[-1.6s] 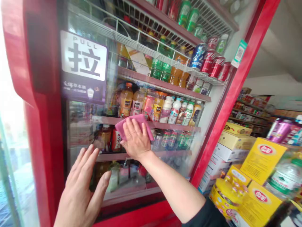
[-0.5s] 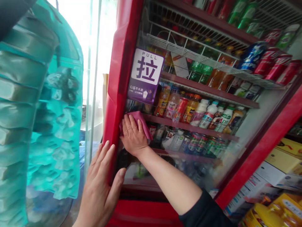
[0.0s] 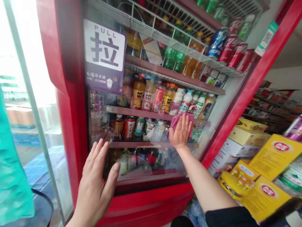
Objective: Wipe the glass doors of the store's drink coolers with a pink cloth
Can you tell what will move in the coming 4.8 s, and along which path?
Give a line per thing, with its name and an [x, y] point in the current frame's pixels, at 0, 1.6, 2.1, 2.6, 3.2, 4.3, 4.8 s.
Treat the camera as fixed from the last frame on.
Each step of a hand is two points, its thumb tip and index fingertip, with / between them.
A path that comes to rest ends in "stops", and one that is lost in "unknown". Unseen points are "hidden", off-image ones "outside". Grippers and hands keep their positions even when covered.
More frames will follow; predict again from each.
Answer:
pink cloth: [182, 124] [206, 114] [207, 133] [167, 129] [152, 130] [123, 115] [105, 134]
right hand: [169, 127]/[180, 114] [193, 121]/[198, 109] [196, 135]/[210, 130] [155, 142]/[157, 127] [135, 137]/[147, 123] [102, 120]/[115, 104] [93, 148]/[87, 133]

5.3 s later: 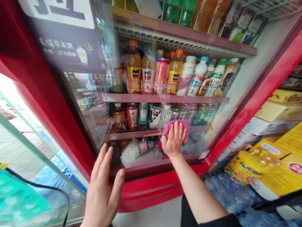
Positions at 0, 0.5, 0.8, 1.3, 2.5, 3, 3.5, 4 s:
pink cloth: [176, 131] [160, 135] [194, 128] [185, 125] [213, 100] [222, 75] [261, 68] [223, 51]
left hand: [122, 170]/[111, 149] [141, 166]/[132, 144] [163, 159]/[158, 139] [172, 160]/[167, 140] unknown
right hand: [162, 136]/[169, 124] [151, 147]/[146, 138] [182, 134]/[188, 123] [176, 133]/[179, 121] [195, 113]/[201, 98] [203, 81]/[223, 62] [252, 62]/[271, 54] [201, 72]/[205, 48]

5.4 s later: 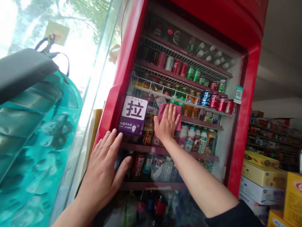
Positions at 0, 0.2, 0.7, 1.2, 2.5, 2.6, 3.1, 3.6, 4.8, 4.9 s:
pink cloth: [170, 115] [144, 100] [136, 131] [138, 106] outside outside outside outside outside outside
left hand: [128, 158]/[123, 134] [125, 160]/[120, 135] [120, 166]/[113, 140] [117, 165]/[110, 140] outside outside outside outside outside outside
right hand: [156, 116]/[167, 104] [130, 105]/[139, 91] [118, 145]/[118, 129] [124, 112]/[128, 96] outside outside outside outside outside outside

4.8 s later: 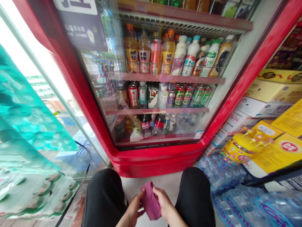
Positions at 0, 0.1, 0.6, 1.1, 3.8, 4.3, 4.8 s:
pink cloth: [151, 201] [151, 201] [131, 185] [108, 165] hidden [49, 27] outside
red-framed glass cooler door: [163, 41] [163, 41] [163, 41] [163, 41] hidden [173, 39] [179, 36]

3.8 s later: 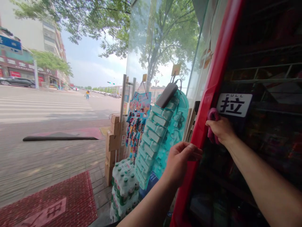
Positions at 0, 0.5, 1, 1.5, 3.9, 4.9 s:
pink cloth: hidden [207, 116] [220, 126] [232, 184] outside outside
left hand: [195, 144]/[197, 150] [188, 138]/[189, 144] [189, 139]/[184, 133] [191, 171]/[184, 146] outside outside

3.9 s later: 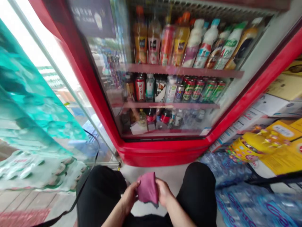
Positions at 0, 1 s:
right hand: [151, 175]/[148, 180] [151, 187]/[149, 181]

